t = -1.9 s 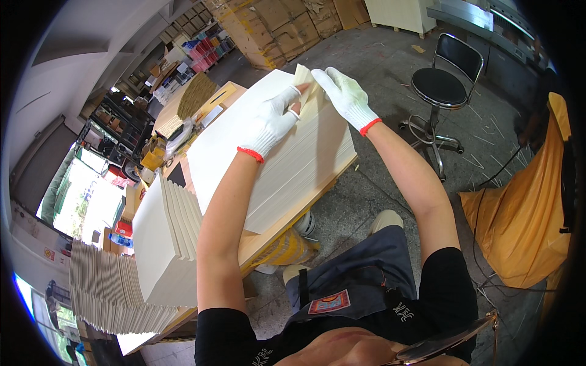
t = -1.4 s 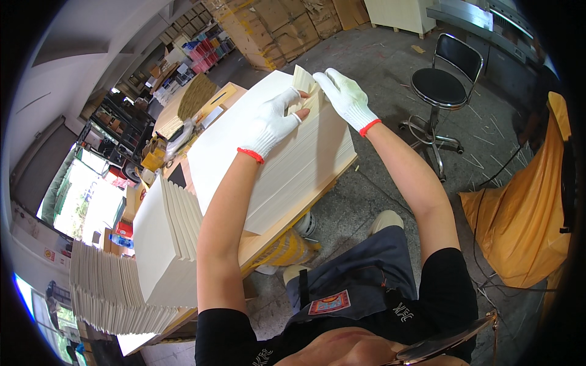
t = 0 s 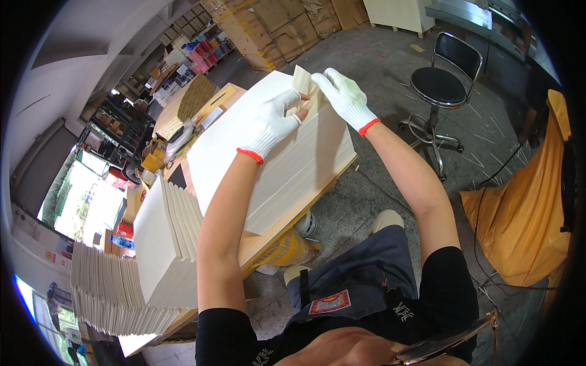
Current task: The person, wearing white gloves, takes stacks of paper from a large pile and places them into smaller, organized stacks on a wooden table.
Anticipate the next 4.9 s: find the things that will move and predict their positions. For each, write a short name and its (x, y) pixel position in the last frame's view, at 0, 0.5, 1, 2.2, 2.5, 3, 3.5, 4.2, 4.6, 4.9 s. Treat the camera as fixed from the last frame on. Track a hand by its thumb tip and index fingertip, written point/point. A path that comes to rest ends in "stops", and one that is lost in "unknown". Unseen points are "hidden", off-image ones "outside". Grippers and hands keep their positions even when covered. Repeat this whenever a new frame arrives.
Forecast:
bundle of white paper sheets: (238, 129) (238, 129) (239, 129) (174, 144) (145, 167) (123, 178) (129, 211) (148, 247) stops
left hand: (304, 112)/(305, 100) (306, 114)/(305, 102) (304, 115)/(307, 101) (120, 116)/(128, 112) (102, 179)/(101, 173) (90, 193)/(93, 179) (97, 253)/(88, 245) (153, 299)/(145, 287) stops
right hand: (314, 77)/(326, 87) (315, 78)/(327, 87) (315, 78)/(328, 83) (313, 137)/(305, 102) (220, 217)/(210, 175) (164, 211)/(135, 179) (98, 183)/(93, 181) (174, 260)/(168, 236) (181, 258)/(173, 245) (180, 258)/(174, 244)

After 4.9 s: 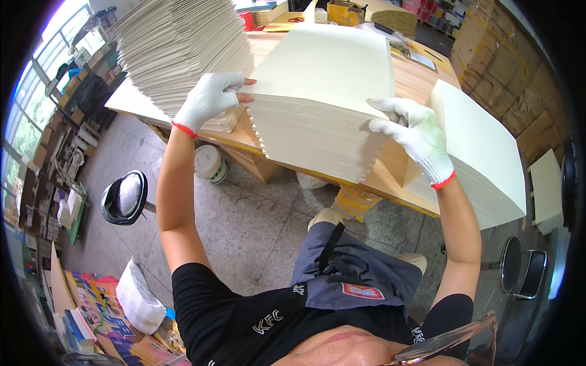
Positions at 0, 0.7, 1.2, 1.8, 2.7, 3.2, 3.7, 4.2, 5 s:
left hand: (248, 100)/(249, 82) (248, 102)/(250, 83) (275, 67)/(276, 43) (503, 178)/(506, 174) (507, 192)/(511, 179) (509, 191)/(513, 181) stops
right hand: (372, 126)/(373, 106) (373, 126)/(373, 105) (368, 146)/(378, 111) (514, 195)/(514, 205) (529, 190)/(519, 194) stops

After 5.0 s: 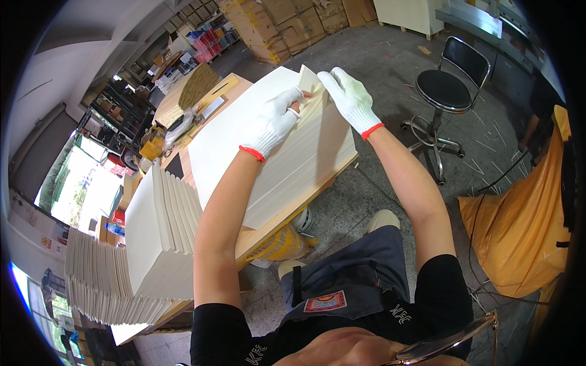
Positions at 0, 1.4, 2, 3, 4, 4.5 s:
right hand: (321, 75)/(331, 86) (319, 76)/(329, 85) (318, 76)/(328, 84) (325, 88)/(338, 84) (325, 73)/(330, 88) (321, 74)/(334, 89)

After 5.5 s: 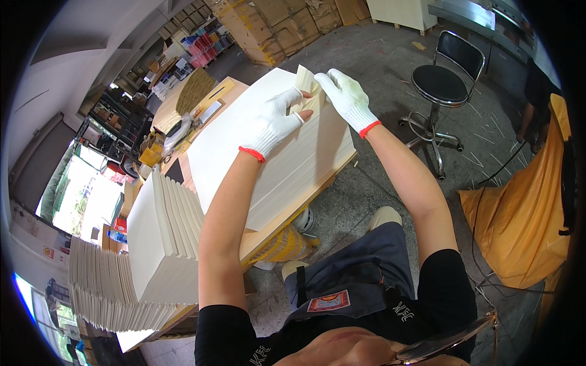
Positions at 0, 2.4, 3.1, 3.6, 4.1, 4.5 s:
bundle of white paper sheets: (238, 127) (239, 125) (239, 126) (239, 128) (244, 128) (215, 121)
left hand: (310, 113)/(307, 98) (301, 106)/(306, 96) (300, 108)/(308, 99) (309, 110)/(309, 97) (294, 123)/(286, 95) (214, 81)/(209, 87)
right hand: (317, 75)/(330, 90) (316, 78)/(328, 90) (320, 91)/(332, 86) (322, 85)/(337, 75) (310, 141)/(304, 107) (311, 138)/(301, 108)

